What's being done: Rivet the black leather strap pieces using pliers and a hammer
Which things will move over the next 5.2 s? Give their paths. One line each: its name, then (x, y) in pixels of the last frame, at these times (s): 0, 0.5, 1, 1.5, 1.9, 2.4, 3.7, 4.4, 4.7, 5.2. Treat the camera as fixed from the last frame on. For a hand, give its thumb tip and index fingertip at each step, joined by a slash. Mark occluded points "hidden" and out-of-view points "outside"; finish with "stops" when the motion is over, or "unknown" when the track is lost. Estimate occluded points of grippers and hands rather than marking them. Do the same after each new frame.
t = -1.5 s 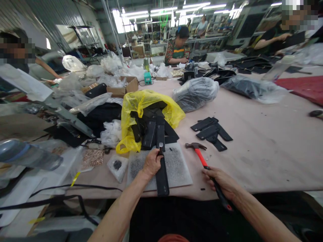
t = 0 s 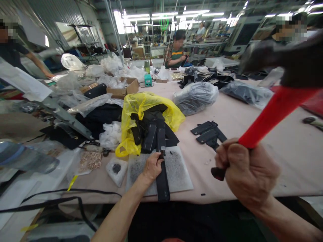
claw hammer with red and black handle: (262, 124) (205, 161) (207, 165) (207, 165) (207, 165) (207, 165) (207, 165) (207, 161) (220, 160) (206, 175)
metal punch tool: (163, 153) (162, 153) (153, 149) (149, 158) (151, 157) (151, 164) (158, 165) (160, 163) (162, 162) (164, 167)
black leather strap piece: (163, 182) (163, 182) (163, 182) (162, 177) (160, 162) (159, 158) stops
left hand: (160, 160)/(163, 159) (160, 160)/(162, 159) (157, 154)/(158, 153) (155, 163)/(157, 161) (156, 163)/(158, 161) (158, 168)/(161, 165) (161, 170)/(164, 166) (160, 170)/(162, 168) stops
right hand: (225, 150)/(221, 154) (208, 165)/(209, 170) (162, 206)/(160, 179) (163, 201)/(161, 176) (161, 178)/(160, 158) (164, 173)/(164, 162) (175, 171)/(172, 161) (205, 165)/(205, 172) (219, 172)/(221, 176) (206, 181)/(217, 189)

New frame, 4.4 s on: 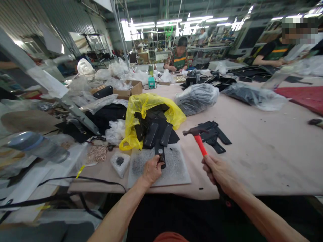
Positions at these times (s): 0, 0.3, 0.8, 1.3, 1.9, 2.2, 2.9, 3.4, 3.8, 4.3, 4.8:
claw hammer with red and black handle: (204, 153) (212, 145) (200, 160) (208, 154) (211, 165) stops
metal punch tool: (160, 155) (162, 155) (164, 159) (162, 155) (160, 154) (153, 148) (150, 151) (155, 154) (153, 152) (148, 152) (157, 159)
left hand: (161, 162)/(163, 160) (161, 161)/(163, 160) (161, 162)/(163, 160) (161, 161)/(163, 160) (161, 161)/(163, 158) (157, 153)/(159, 152) (153, 156)/(156, 154) (154, 158)/(157, 156) (155, 158)/(157, 155) (155, 157)/(157, 155) (162, 162)/(164, 159)
right hand: (202, 156)/(203, 163) (209, 154)/(212, 160) (198, 164)/(209, 171) (208, 160)/(215, 169) (169, 164)/(167, 158) (165, 165)/(164, 158) (165, 165)/(163, 163) (165, 163)/(164, 166) (167, 160)/(163, 161) (168, 167)/(164, 160) (168, 167)/(166, 159)

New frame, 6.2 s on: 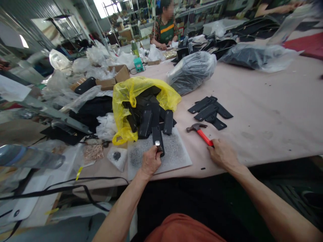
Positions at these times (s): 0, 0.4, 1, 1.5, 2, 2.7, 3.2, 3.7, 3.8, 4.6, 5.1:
claw hammer with red and black handle: (209, 143) (210, 134) (194, 146) (195, 145) (205, 142) (209, 149) stops
metal punch tool: (158, 147) (161, 147) (161, 149) (161, 147) (156, 147) (146, 143) (138, 145) (140, 144) (140, 143) (140, 142) (138, 144)
black leather strap piece: (157, 139) (157, 139) (157, 139) (157, 139) (157, 139) (158, 141) (156, 141) (156, 139) (156, 139) (154, 142) (165, 141)
left hand: (158, 152)/(160, 149) (159, 152)/(161, 150) (159, 152)/(161, 151) (159, 152)/(161, 151) (157, 152)/(160, 148) (152, 147)/(154, 145) (147, 146)/(148, 146) (147, 146)/(148, 146) (148, 145)/(148, 146) (149, 144)/(149, 144) (147, 145)/(147, 146)
right hand: (209, 145)/(212, 144) (204, 137)/(209, 137) (192, 150)/(200, 156) (193, 148)/(202, 153) (205, 144)/(205, 144) (166, 154)/(163, 150) (156, 152)/(161, 144) (159, 146)/(160, 140) (158, 146)/(160, 139) (159, 146)/(158, 142) (168, 136)/(168, 139)

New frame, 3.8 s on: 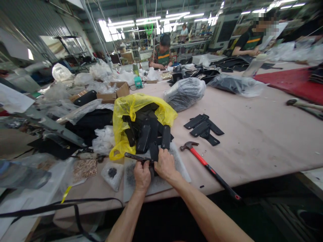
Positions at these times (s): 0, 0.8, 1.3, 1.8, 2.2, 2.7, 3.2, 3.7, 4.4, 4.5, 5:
metal punch tool: (138, 158) (139, 157) (137, 159) (140, 157) (140, 157) (137, 158) (139, 158) (143, 151) (150, 151) (150, 151) (155, 151)
black leather strap piece: (154, 155) (152, 157) (163, 156) (154, 132) stops
black leather strap piece: (166, 137) (166, 137) (166, 137) (166, 137) (166, 138) (164, 170) (162, 174) (158, 169) (161, 173) (161, 172) (161, 176)
left hand: (146, 161)/(147, 161) (148, 160)/(148, 160) (146, 160)/(146, 162) (148, 160)/(148, 161) (148, 160)/(148, 162) (146, 159)/(146, 161) (146, 161)/(147, 163) (151, 155)/(152, 155) (156, 154)/(158, 153) stops
right hand: (157, 162)/(159, 154) (158, 162)/(157, 158) (167, 152)/(167, 155) (171, 142)/(161, 139) (169, 137)/(164, 136) (162, 161)/(161, 149) (158, 167)/(160, 159) (155, 172)/(159, 160) (161, 192)/(161, 164) (161, 191)/(161, 164) (167, 183)/(165, 165)

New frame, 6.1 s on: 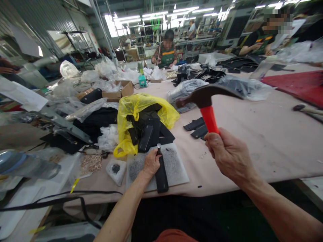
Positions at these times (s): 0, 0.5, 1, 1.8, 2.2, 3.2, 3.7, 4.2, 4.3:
claw hammer with red and black handle: (212, 128) (197, 152) (189, 148) (190, 152) (196, 155) (198, 159) stops
metal punch tool: (159, 149) (158, 150) (158, 152) (160, 154) (159, 150) (147, 152) (146, 154) (145, 159) (146, 158)
black leather strap piece: (161, 174) (161, 174) (161, 174) (161, 174) (161, 174) (160, 172) (161, 165) (160, 153) (158, 152)
left hand: (158, 155)/(160, 154) (158, 155)/(160, 153) (158, 155)/(160, 154) (158, 155)/(161, 153) (158, 155)/(160, 153) (153, 155)/(155, 154) (153, 158)/(155, 156) (152, 163)/(154, 161) (154, 162)/(156, 160)
right hand: (210, 134)/(208, 142) (197, 153)/(201, 162) (189, 147)/(196, 153) (190, 149)/(197, 155) (195, 154)/(195, 155) (159, 196)/(157, 171) (159, 163)/(155, 152) (162, 170)/(160, 157) (161, 169)/(158, 154)

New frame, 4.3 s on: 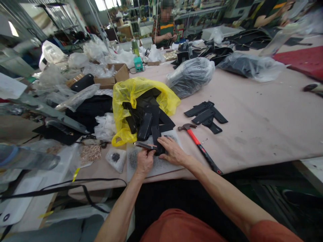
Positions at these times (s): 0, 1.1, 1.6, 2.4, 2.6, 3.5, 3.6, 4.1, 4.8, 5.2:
claw hammer with red and black handle: (198, 144) (198, 144) (198, 144) (196, 140) (216, 114) (252, 117) (199, 150) (197, 135) (204, 143) (204, 143)
metal punch tool: (145, 147) (152, 144) (156, 146) (159, 144) (161, 145) (161, 143) (160, 145) (159, 143) (145, 141) (145, 141)
left hand: (153, 150)/(155, 147) (159, 147)/(160, 145) (159, 148)/(161, 145) (159, 149)/(161, 147) (159, 150)/(161, 148) (159, 150)/(162, 149) (159, 150)/(161, 149) (159, 149)/(161, 148) (152, 145)/(154, 143) (151, 145)/(154, 143)
right hand: (161, 156)/(158, 141) (164, 154)/(163, 142) (164, 154)/(163, 143) (194, 140)/(195, 144) (210, 124)/(210, 132) (229, 132)/(226, 138) (199, 152)/(209, 155) (193, 143)/(192, 136) (166, 152)/(162, 145) (157, 137)/(159, 129)

